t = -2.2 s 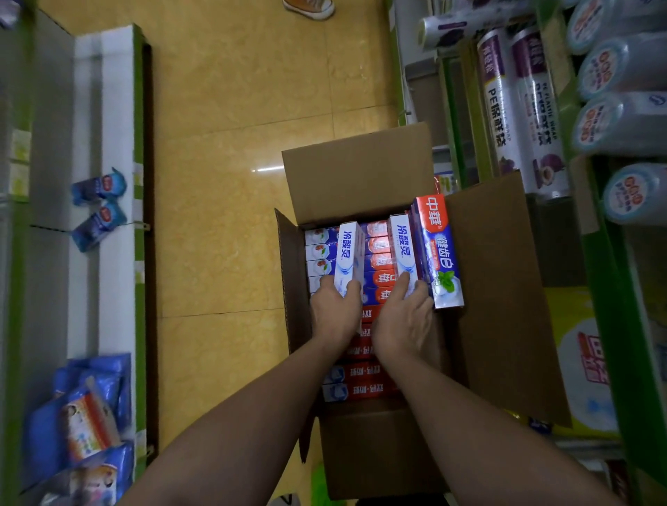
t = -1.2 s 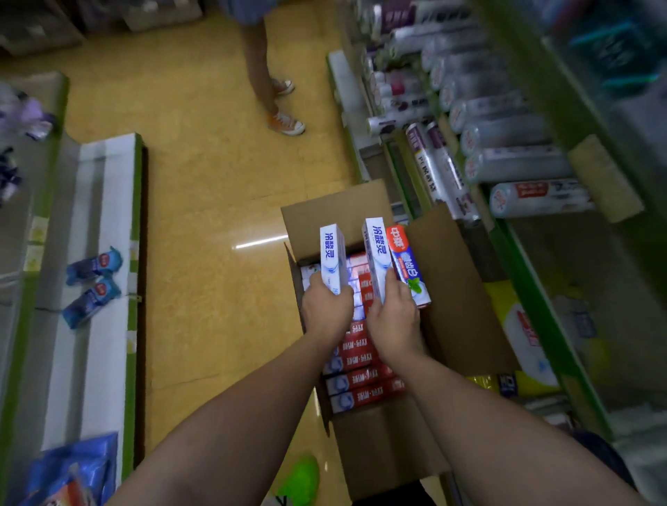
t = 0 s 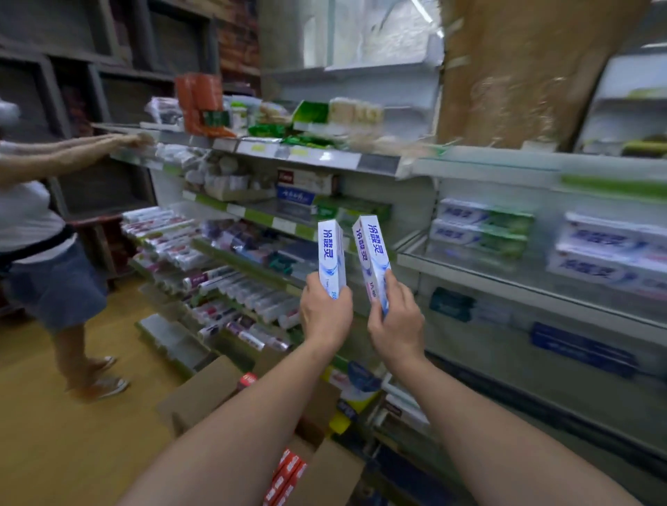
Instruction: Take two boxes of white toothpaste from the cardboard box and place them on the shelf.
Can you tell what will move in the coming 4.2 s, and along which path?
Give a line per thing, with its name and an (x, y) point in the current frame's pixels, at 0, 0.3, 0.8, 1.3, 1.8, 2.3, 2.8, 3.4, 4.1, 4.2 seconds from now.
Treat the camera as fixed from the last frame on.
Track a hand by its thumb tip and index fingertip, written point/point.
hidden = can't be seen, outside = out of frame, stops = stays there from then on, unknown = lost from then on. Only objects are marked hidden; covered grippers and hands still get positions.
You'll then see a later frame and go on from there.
white toothpaste box: (331, 259) (471, 273) outside outside outside outside outside outside outside outside
white toothpaste box: (372, 263) (508, 277) outside outside outside outside outside outside stops
left hand: (344, 286)/(331, 282) (470, 302)/(452, 295) outside outside outside outside outside outside outside outside
right hand: (378, 300)/(389, 274) (511, 328)/(523, 295) outside outside outside outside outside outside outside outside

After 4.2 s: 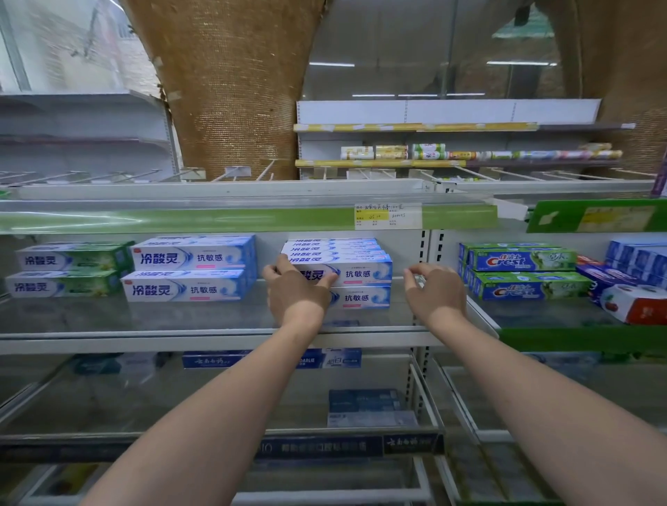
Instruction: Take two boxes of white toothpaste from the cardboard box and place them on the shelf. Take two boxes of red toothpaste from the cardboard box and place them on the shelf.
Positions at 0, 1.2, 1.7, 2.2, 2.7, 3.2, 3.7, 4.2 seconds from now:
left hand: (334, 272)/(283, 258) (215, 296)/(176, 268) outside outside outside outside outside outside
right hand: (410, 268)/(410, 269) (271, 292)/(268, 274) outside outside outside outside outside outside

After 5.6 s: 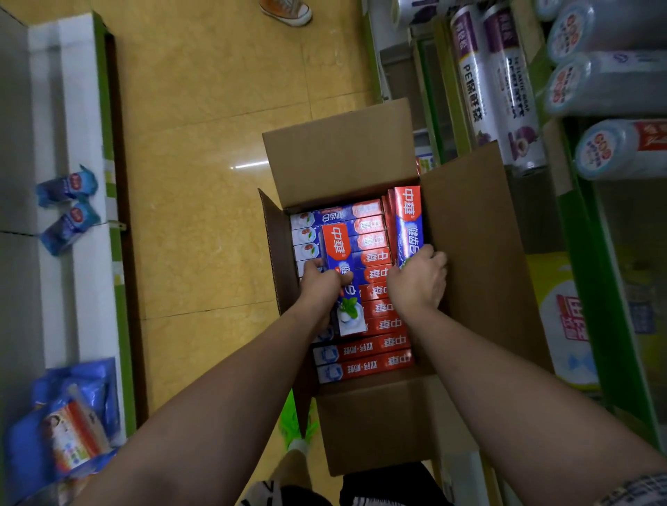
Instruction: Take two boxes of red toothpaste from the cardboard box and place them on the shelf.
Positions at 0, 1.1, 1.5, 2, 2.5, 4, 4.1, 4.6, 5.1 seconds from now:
red and blue toothpaste box: (343, 278) (289, 290) hidden hidden hidden hidden hidden hidden hidden
red and blue toothpaste box: (409, 230) (383, 278) hidden hidden hidden hidden hidden hidden hidden
left hand: (350, 275)/(331, 263) (297, 298)/(264, 267) unknown
right hand: (395, 263)/(422, 251) (350, 352)/(416, 314) unknown

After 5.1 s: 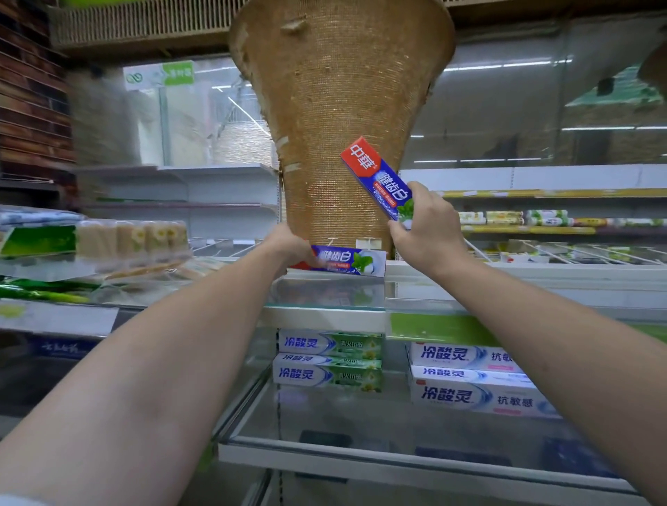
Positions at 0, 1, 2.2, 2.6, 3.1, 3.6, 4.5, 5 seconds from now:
red and blue toothpaste box: (339, 260) (327, 266) hidden hidden hidden hidden hidden hidden
red and blue toothpaste box: (381, 184) (351, 251) (328, 263) (326, 263) (308, 268) (308, 268) hidden hidden
left hand: (323, 262)/(301, 239) (284, 238)/(279, 236) (286, 235)/(285, 236) (290, 238)/(288, 232) (257, 264)/(244, 238) (38, 405)/(28, 358) outside outside
right hand: (386, 218)/(405, 190) (378, 271)/(371, 235) (350, 271)/(346, 250) (338, 265)/(341, 244) (289, 276)/(290, 247) (133, 393)/(126, 342) outside outside

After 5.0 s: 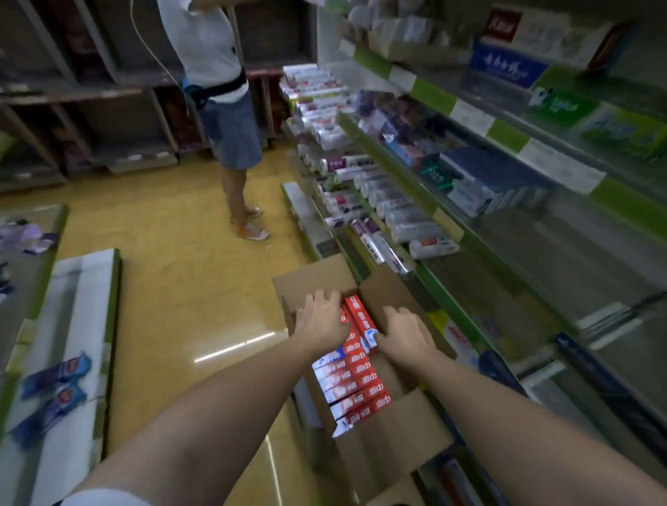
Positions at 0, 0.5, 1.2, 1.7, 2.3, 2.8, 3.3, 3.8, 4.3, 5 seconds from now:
red toothpaste box: (363, 413) (363, 413) (363, 413) (367, 410) (367, 405) (358, 384) (346, 378) (343, 367) (343, 329) (397, 234)
red toothpaste box: (357, 400) (357, 400) (357, 400) (357, 400) (357, 400) (357, 400) (368, 394) (360, 397) (365, 346) (446, 237)
left hand: (349, 321)/(336, 295) (349, 343)/(332, 323) (365, 396)/(349, 383) (367, 402)/(352, 387) (373, 405)/(366, 385) (366, 380)/(353, 368) (364, 372)/(338, 362) (360, 359)/(334, 351) (358, 325)/(344, 327) (423, 230)/(398, 222)
right hand: (374, 330)/(384, 317) (368, 339)/(379, 336) (371, 386)/(386, 376) (375, 381)/(387, 375) (375, 368)/(377, 373) (363, 381)/(369, 376) (363, 372)/(367, 376) (363, 401)/(361, 390) (351, 343)/(373, 350) (437, 247)/(451, 251)

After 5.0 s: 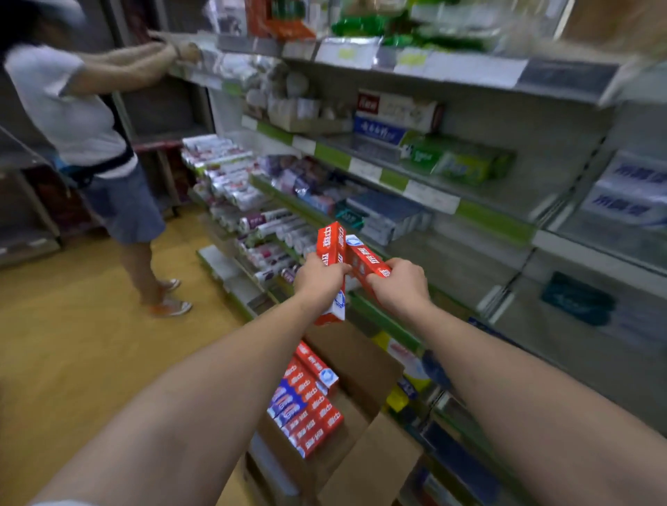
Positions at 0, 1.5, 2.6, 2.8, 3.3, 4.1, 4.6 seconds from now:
red toothpaste box: (331, 271) outside outside outside outside outside outside
red toothpaste box: (369, 265) hidden outside outside outside outside outside

